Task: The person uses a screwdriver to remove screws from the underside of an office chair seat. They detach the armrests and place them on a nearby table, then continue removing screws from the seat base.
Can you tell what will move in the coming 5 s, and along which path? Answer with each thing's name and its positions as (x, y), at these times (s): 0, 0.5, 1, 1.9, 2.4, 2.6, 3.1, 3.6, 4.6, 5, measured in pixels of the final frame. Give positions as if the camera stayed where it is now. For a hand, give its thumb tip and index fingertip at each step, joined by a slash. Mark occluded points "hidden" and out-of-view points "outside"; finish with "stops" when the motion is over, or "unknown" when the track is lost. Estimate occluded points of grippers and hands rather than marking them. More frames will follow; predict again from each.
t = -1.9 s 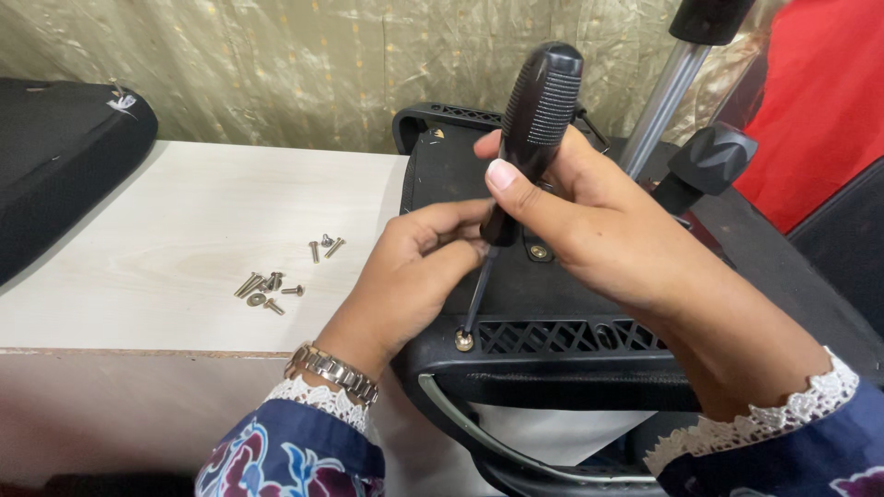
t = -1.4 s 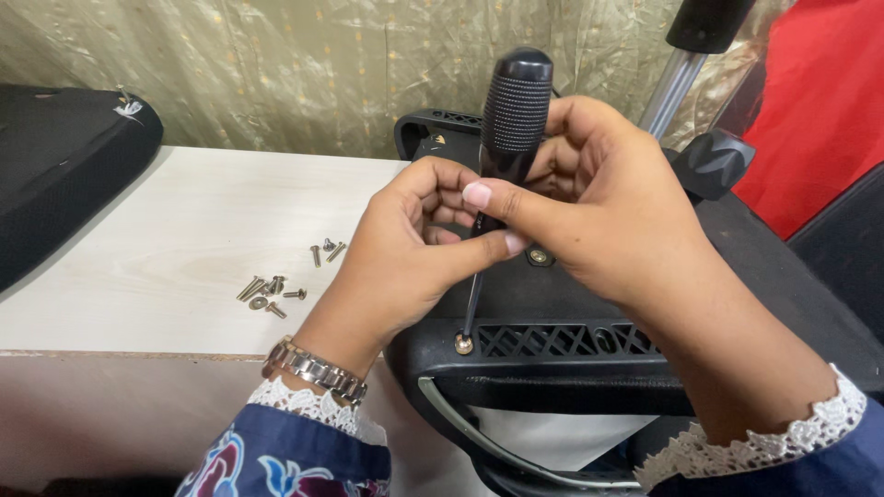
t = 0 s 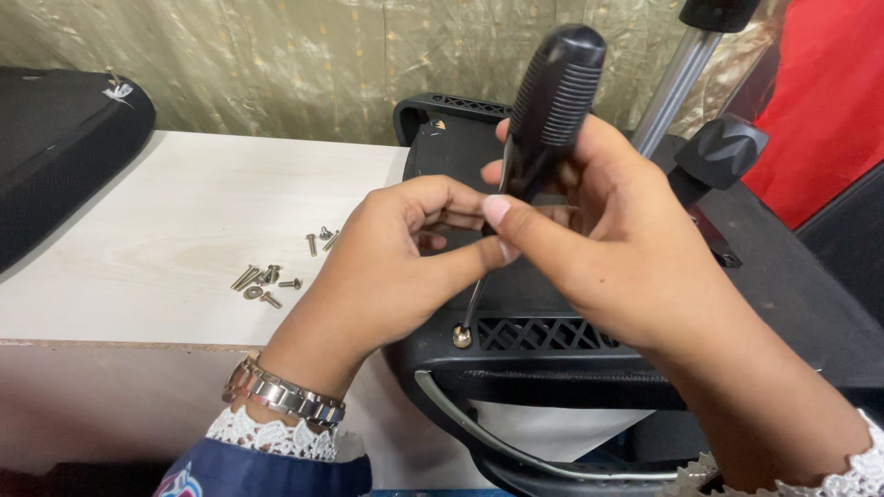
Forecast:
black-handled screwdriver: (525, 177) (538, 182) (516, 173) (454, 174) (367, 168) (387, 198) (412, 222) stops
left hand: (522, 252)/(505, 221) (507, 259)/(488, 216) (515, 258)/(505, 210) (477, 216)/(440, 200) (377, 162)/(366, 179) (385, 180)/(389, 200) (402, 208)/(412, 223) (410, 205)/(418, 223) stops
right hand: (495, 208)/(503, 148) (486, 221)/(507, 163) (490, 203)/(506, 162) (500, 284)/(498, 247) (448, 346)/(462, 326) (459, 348)/(461, 323) (457, 349)/(469, 325) (455, 348)/(455, 320) (451, 346)/(482, 323) (451, 340)/(467, 320)

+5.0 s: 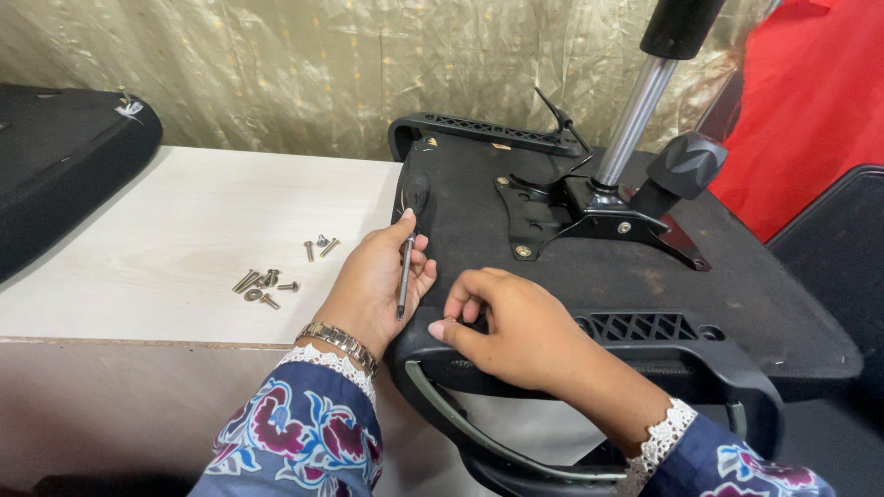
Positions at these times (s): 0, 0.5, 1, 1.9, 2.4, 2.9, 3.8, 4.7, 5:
black-handled screwdriver: (409, 231) (409, 234) (410, 232) (409, 233) (409, 232) (412, 236) (427, 231) (465, 219) (469, 216)
long silver screw: (448, 325) (449, 329) (448, 325) (447, 322) (448, 325) (449, 327) (452, 262) (480, 241) (476, 236)
left hand: (407, 212)/(413, 230) (407, 213)/(413, 230) (406, 214)/(412, 232) (406, 214)/(410, 232) (407, 212)/(411, 232) (410, 216)/(414, 234) (423, 216)/(431, 238) (471, 236)/(460, 236) (464, 227)/(452, 247)
right hand: (437, 336)/(453, 318) (444, 339)/(451, 313) (438, 337)/(461, 309) (441, 336)/(454, 299) (433, 335)/(455, 324) (420, 345)/(443, 330) (468, 254)/(469, 221) (495, 229)/(500, 223) (500, 219)/(495, 228)

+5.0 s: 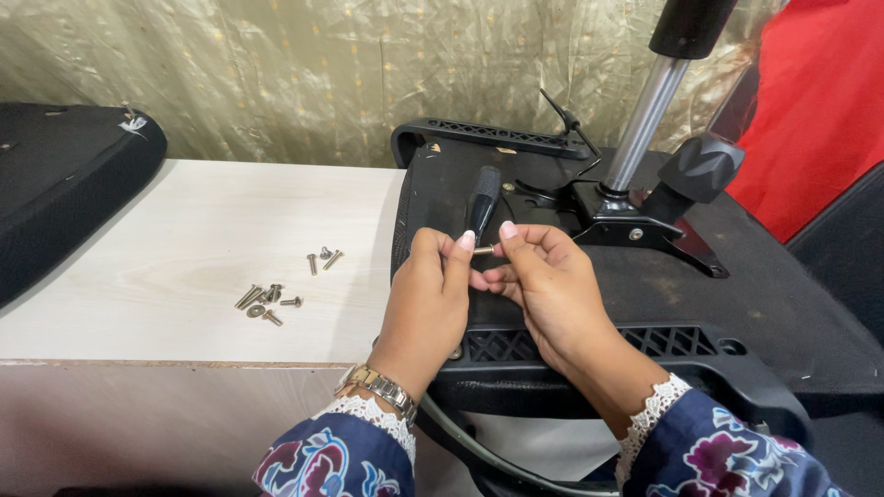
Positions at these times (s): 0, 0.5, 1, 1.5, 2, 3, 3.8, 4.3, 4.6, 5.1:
black-handled screwdriver: (477, 226) (512, 247) (516, 250) (514, 250) (515, 250) (545, 238) (733, 272) (733, 274) (744, 276) (740, 279)
black loop armrest with grey trim: (532, 363) (532, 363) (532, 363) (532, 363) (532, 363) (532, 363) (592, 359) (596, 354) stops
long silver screw: (483, 250) (463, 242) (399, 257) (355, 267) (323, 274) (322, 265) stops
left hand: (471, 239)/(460, 259) (442, 230)/(445, 250) (326, 274)/(316, 270) (327, 277)/(328, 280) (331, 278)/(322, 269) (486, 290)/(470, 291) (493, 398)/(476, 329) (490, 376)/(478, 316) (486, 371)/(476, 308) (499, 381)/(472, 323)
right hand: (509, 230)/(503, 239) (531, 219)/(522, 247) (533, 221)/(515, 238) (532, 221)/(515, 240) (531, 224)/(518, 244) (572, 213)/(539, 231) (770, 243)/(749, 270) (766, 244)/(740, 273) (783, 247)/(747, 272) (776, 245)/(759, 272)

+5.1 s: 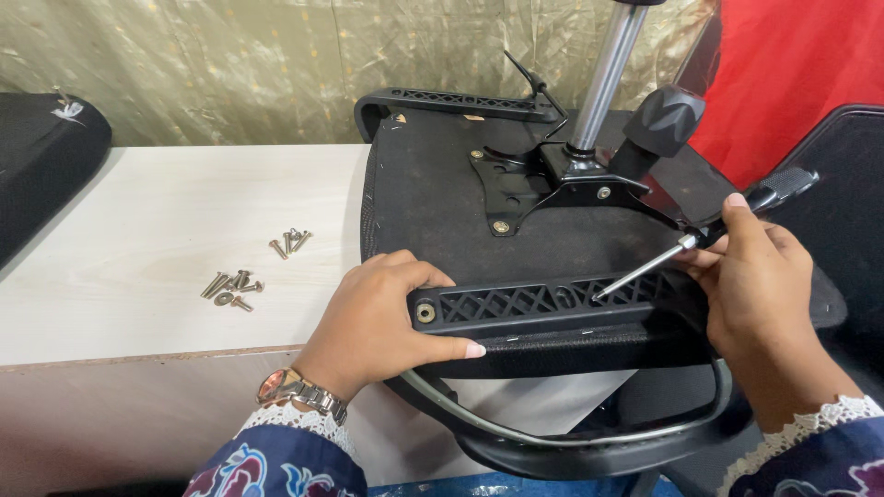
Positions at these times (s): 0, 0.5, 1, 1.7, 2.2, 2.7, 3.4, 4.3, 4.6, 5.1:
black-handled screwdriver: (707, 233) (704, 232) (719, 254) (578, 266) (597, 146) (562, 152) (521, 154) (536, 165) (530, 192) (517, 187)
black loop armrest with grey trim: (559, 312) (556, 313) (552, 319) (492, 291) (499, 277) (440, 243) (399, 227) (379, 231) (369, 235) (372, 228)
left hand: (474, 352)/(444, 297) (472, 358)/(447, 297) (461, 371)/(442, 303) (427, 309)/(436, 252) (378, 172)/(287, 101) (368, 240)/(327, 248) (324, 229)/(269, 211) (306, 226)/(257, 205) (296, 229)/(242, 207) (284, 209)/(265, 220)
right hand: (740, 197)/(725, 225) (737, 200)/(716, 223) (726, 213)/(710, 222) (564, 340)/(542, 263) (572, 201)/(558, 171) (509, 153)/(514, 159) (477, 125)/(475, 143) (499, 154)/(496, 166) (486, 183)/(501, 188) (468, 146)/(463, 197)

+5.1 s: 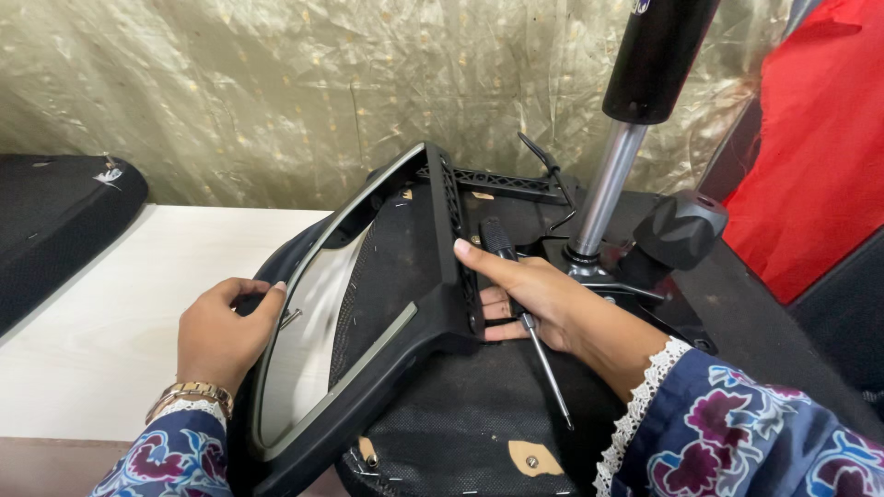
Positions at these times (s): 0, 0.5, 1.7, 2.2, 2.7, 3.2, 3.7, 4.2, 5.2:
black-handled screwdriver: (514, 290) (504, 283) (474, 246) (476, 287) (479, 299) (478, 299) (476, 301) (479, 300) (509, 239)
black loop armrest with grey trim: (359, 320) (368, 325) (273, 293) (212, 274) (233, 247) (249, 231) (251, 232) (252, 234) (265, 234)
left hand: (279, 290)/(263, 295) (262, 311)/(240, 289) (168, 295)/(196, 300) (118, 312)/(134, 308) (186, 281)/(142, 282) (237, 264)/(179, 280) (248, 259)/(191, 284) (252, 255)/(196, 286) (339, 212)/(297, 184)
right hand: (461, 249)/(460, 290) (444, 283)/(458, 288) (425, 220)/(421, 236) (437, 266)/(435, 279) (439, 275)/(438, 287) (441, 278)/(441, 291) (439, 278)/(440, 291) (448, 264)/(443, 284) (503, 197)/(493, 216)

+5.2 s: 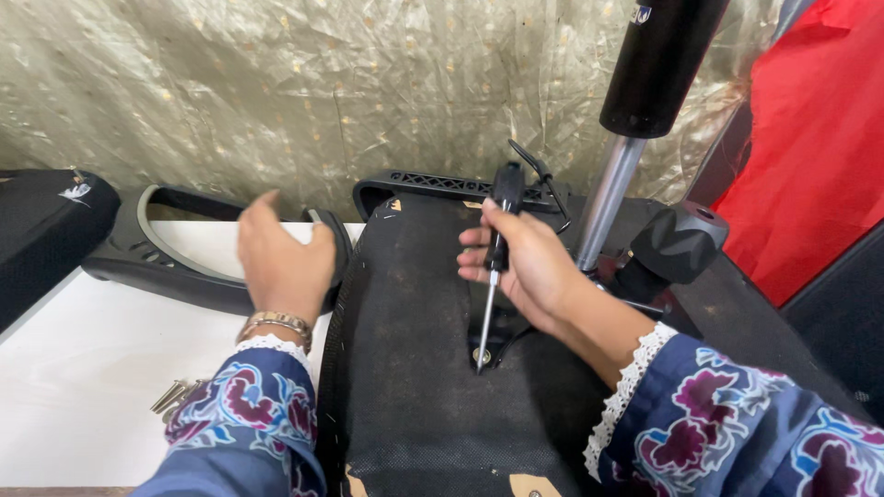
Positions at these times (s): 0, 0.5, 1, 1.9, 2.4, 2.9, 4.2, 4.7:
black-handled screwdriver: (499, 248) (541, 227) (526, 234) (508, 238) (527, 234) (507, 241) (491, 235) (483, 235)
brass-coloured screw: (481, 356) (481, 356) (474, 351) (471, 349) (472, 348) (471, 342) stops
left hand: (317, 224)/(271, 195) (472, 300)/(472, 283) stops
right hand: (490, 204)/(482, 225) (534, 162)/(537, 189) (511, 173)/(518, 209) (481, 185)/(497, 166) (510, 165)/(531, 169) (465, 198)/(495, 193) (456, 179)/(475, 208) (443, 181)/(452, 199)

